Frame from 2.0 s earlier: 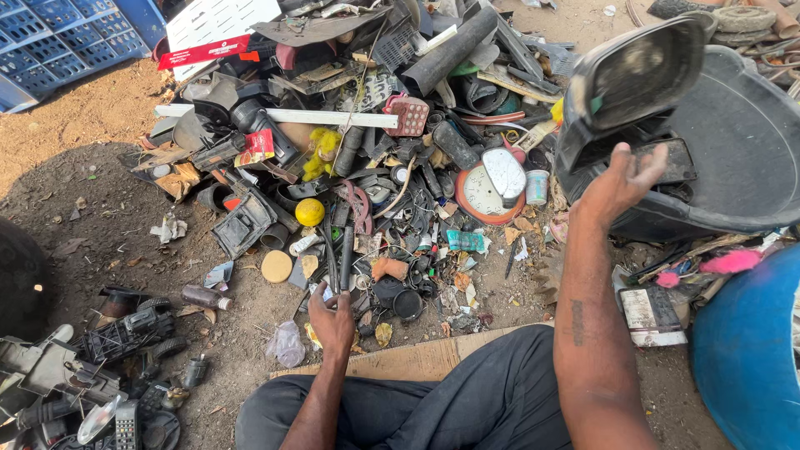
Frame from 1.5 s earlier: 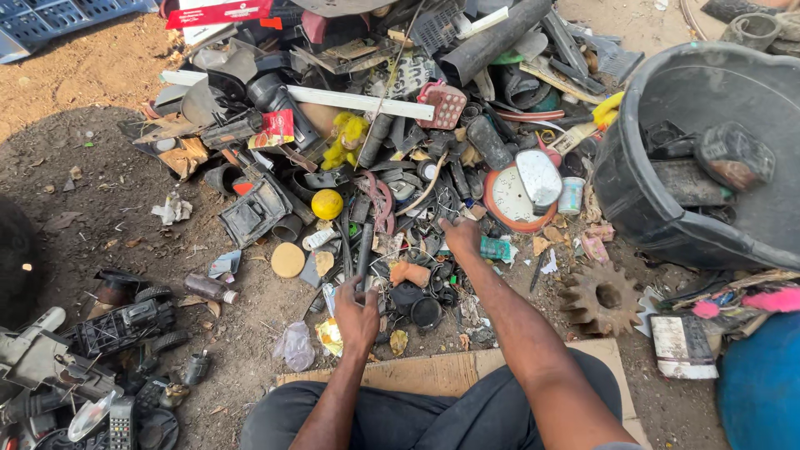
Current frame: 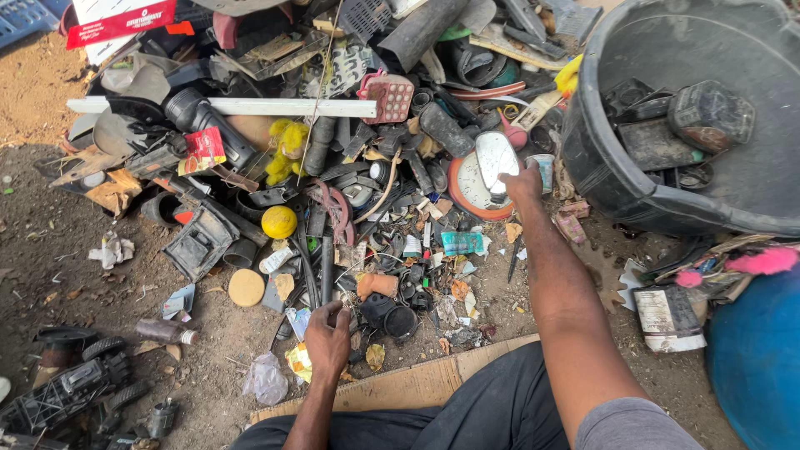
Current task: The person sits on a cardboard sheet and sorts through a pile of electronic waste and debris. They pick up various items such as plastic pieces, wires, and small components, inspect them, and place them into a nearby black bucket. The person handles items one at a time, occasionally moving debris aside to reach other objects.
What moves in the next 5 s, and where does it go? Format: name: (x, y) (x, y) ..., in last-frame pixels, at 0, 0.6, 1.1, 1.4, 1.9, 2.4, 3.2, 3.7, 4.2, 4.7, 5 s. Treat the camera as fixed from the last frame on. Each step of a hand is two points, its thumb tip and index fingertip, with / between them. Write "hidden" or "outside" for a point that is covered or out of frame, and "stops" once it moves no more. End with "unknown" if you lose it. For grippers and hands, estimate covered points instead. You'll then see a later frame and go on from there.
vehicle side mirror: (496, 161) (719, 84) (713, 174) stops
dark grey oblong plastic case: (446, 130) (446, 130) (446, 133) (699, 87) hidden hidden hidden hidden hidden hidden hidden
round orange-rimmed clock: (481, 188) (481, 188) (481, 188) (481, 188) (473, 182) (448, 212) hidden hidden hidden hidden hidden
small blue and silver device: hidden hidden hidden hidden hidden hidden hidden (299, 258) (299, 258) (335, 202) (343, 212)
left hand: (344, 310)/(337, 305) (349, 314)/(345, 307) (348, 311)/(344, 306) (349, 312)/(345, 306) (351, 312)/(348, 305) (350, 305)/(346, 298) (346, 304)/(339, 299) (331, 298)/(325, 291) (337, 301)/(330, 295) (339, 301)/(334, 295) (343, 304)/(338, 296)
right hand: (495, 174)/(521, 160) (544, 115)/(529, 113) (488, 133)/(487, 132) (559, 131)/(511, 139) (459, 192)/(457, 192) (493, 184)/(476, 185) (393, 253)/(395, 239) (366, 233)/(362, 223) (522, 251)/(525, 236) (364, 201)/(340, 185) (376, 211)/(360, 189)

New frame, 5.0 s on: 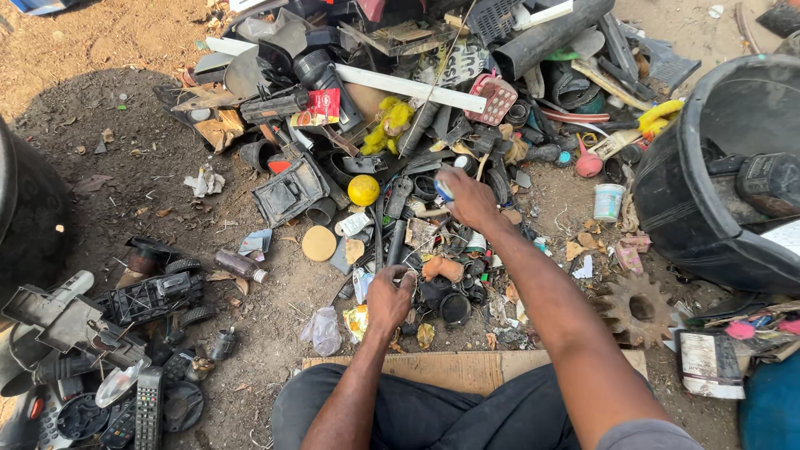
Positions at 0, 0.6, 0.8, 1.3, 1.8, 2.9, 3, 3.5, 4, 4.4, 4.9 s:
small blue and silver device: (444, 189) (633, 281) (639, 303) outside hidden hidden hidden hidden hidden hidden hidden
grey ribbed plastic strip: hidden (496, 323) (496, 323) (496, 323) (505, 324) (438, 281) (425, 283) hidden hidden hidden hidden
grey rectangular plastic housing: (290, 194) (290, 194) (290, 194) (290, 194) (290, 194) (290, 194) (290, 194) (304, 189) (428, 253) (434, 250) (558, 243)
toy pistol with orange grip: hidden hidden hidden hidden hidden hidden hidden (277, 157) (297, 166) (317, 163) (385, 272)
left hand: (410, 277)/(403, 270) (399, 281)/(391, 273) (403, 285)/(395, 276) (407, 284)/(399, 277) (410, 281)/(401, 273) (382, 266)/(374, 257) (355, 226)/(339, 213) (296, 200)/(290, 185) (321, 188)/(292, 167) (337, 182)/(310, 167) (374, 280)/(380, 257)
right hand: (453, 200)/(445, 176) (602, 265)/(619, 245) (605, 289)/(625, 267) (570, 286)/(570, 275) (488, 289)/(495, 290) (427, 279)/(424, 277) (419, 283)/(417, 282) (414, 284)/(422, 256) (441, 261)/(447, 249) (448, 253)/(447, 241) (583, 255)/(585, 244)

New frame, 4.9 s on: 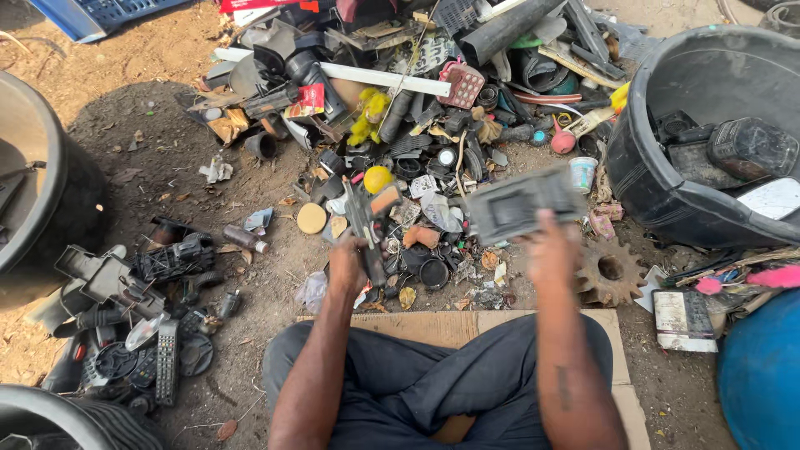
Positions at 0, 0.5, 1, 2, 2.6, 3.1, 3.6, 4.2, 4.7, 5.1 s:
toy pistol with orange grip: (365, 225) (419, 278) (793, 88) (664, 134) stops
round black plastic cap: (434, 273) (434, 273) (434, 273) (434, 273) (434, 273) (443, 271) (724, 78) hidden hidden hidden
small blue and white cup: hidden hidden hidden hidden (356, 255) (356, 255) (356, 255) (356, 255) (322, 226) (342, 259)
left hand: (364, 244)/(370, 225) (421, 269)/(427, 269) (411, 231)/(411, 227) (413, 238)/(409, 235) (420, 247)/(415, 244) (434, 268)/(427, 269) (420, 265)/(406, 271) (324, 241)/(330, 244) (358, 232)/(345, 216) (415, 248)/(407, 233)
right hand: (546, 213)/(552, 207) (448, 247)/(451, 234) (536, 176)/(534, 172) (509, 232)/(508, 212) (580, 255)/(596, 256) (450, 270)/(449, 246) (519, 206)/(512, 207) (419, 243)/(417, 229) (395, 283)/(394, 255) (479, 234)/(480, 228)

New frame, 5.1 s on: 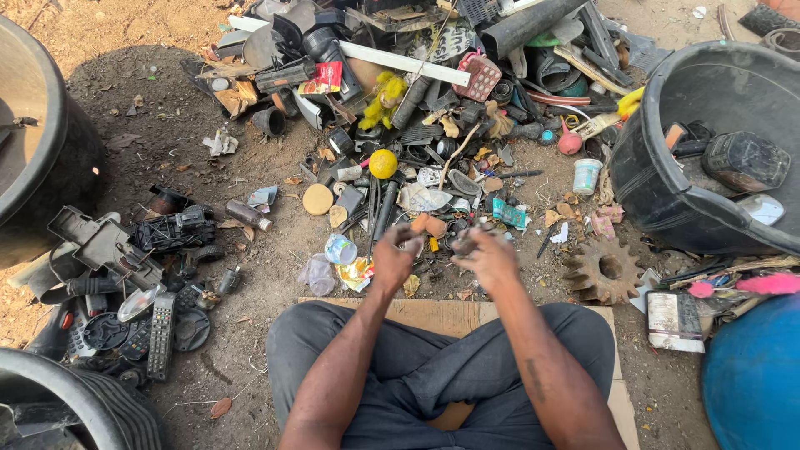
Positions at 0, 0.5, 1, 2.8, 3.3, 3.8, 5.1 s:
orange pipe fitting: (429, 225) (427, 245) (669, 142) hidden hidden hidden hidden
crumpled translucent plastic bag: (318, 274) (318, 274) (318, 274) (493, 257) hidden hidden hidden
small blue and white cup: (340, 250) (340, 250) (340, 250) (340, 250) (365, 240) (390, 230) hidden
left hand: (416, 242)/(407, 227) (408, 239)/(409, 238) (415, 233)/(411, 219) (399, 250)/(381, 239) (371, 248)/(358, 240) (381, 248)/(378, 243) (399, 233)/(397, 229)
right hand: (481, 231)/(483, 226) (443, 256)/(455, 226) (632, 184)/(633, 178) (504, 265)/(511, 248) unknown

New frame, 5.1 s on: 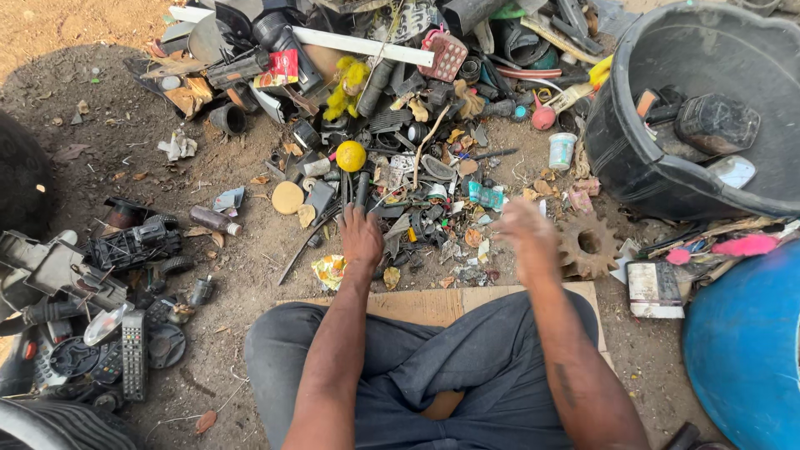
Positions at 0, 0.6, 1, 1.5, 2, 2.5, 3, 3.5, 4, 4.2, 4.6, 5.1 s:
flat metal strip: (295, 257) (295, 257) (295, 257) (295, 257) (295, 257) (272, 268) (364, 236) (408, 210) (424, 230) (415, 235) (418, 239) (410, 247)
long dark metal pliers: (345, 190) (345, 190) (345, 190) (345, 190) (345, 190) (345, 190) (345, 190) (352, 176) (412, 205) (415, 206) (417, 206) (398, 213)
black plastic tube: (361, 191) (361, 191) (361, 191) (361, 191) (361, 191) (361, 191) (361, 191) (361, 191) (361, 191) (353, 197) (400, 224) (400, 224)
flat dark grey rectangular box: (320, 198) (320, 198) (320, 198) (320, 198) (320, 198) (320, 198) (320, 198) (320, 198) (320, 198) (320, 198) (310, 202) (302, 210)
left hand: (376, 224)/(374, 220) (343, 229)/(338, 233) (370, 241)/(368, 248) (336, 228)/(333, 224) (247, 219)/(247, 220) (294, 224)/(296, 228) (348, 240)/(351, 237) (369, 201)/(354, 203) (394, 237)/(389, 240) (353, 220)/(344, 215) (341, 214)/(333, 203) (337, 212)/(332, 213)
right hand: (513, 220)/(518, 204) (517, 231)/(519, 215) (664, 275)/(678, 265) (445, 225)/(445, 223) (338, 237)/(346, 237) (395, 258)/(394, 249) (391, 250)/(394, 225) (417, 238)/(415, 231) (412, 222)/(413, 222) (414, 228)/(414, 221) (410, 230)/(409, 221) (397, 239)/(397, 232)

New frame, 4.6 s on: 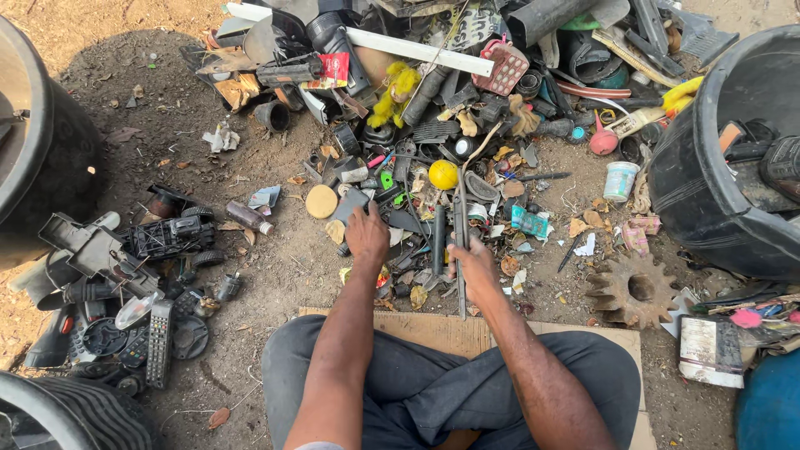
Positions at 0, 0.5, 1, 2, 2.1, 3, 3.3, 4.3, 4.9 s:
crumpled yellow and red wrapper: (380, 278) (380, 278) (380, 278) (380, 278) (380, 278) (382, 275) (439, 275) (503, 320) (487, 294)
long dark metal pliers: (461, 222) (440, 228) (450, 223) (457, 222) (455, 223) hidden hidden hidden hidden
left hand: (380, 219)/(374, 207) (377, 217)/(371, 217) (375, 222)/(381, 213) (383, 235)/(374, 230) (414, 240)/(405, 240) (368, 255)/(362, 256) (425, 269)/(426, 267) (431, 277)/(430, 275) (423, 272)/(421, 264)
right hand: (450, 247)/(450, 237) (436, 255)/(437, 246) (439, 250)/(445, 245) (447, 246)/(446, 241) (447, 245)/(441, 247) unknown

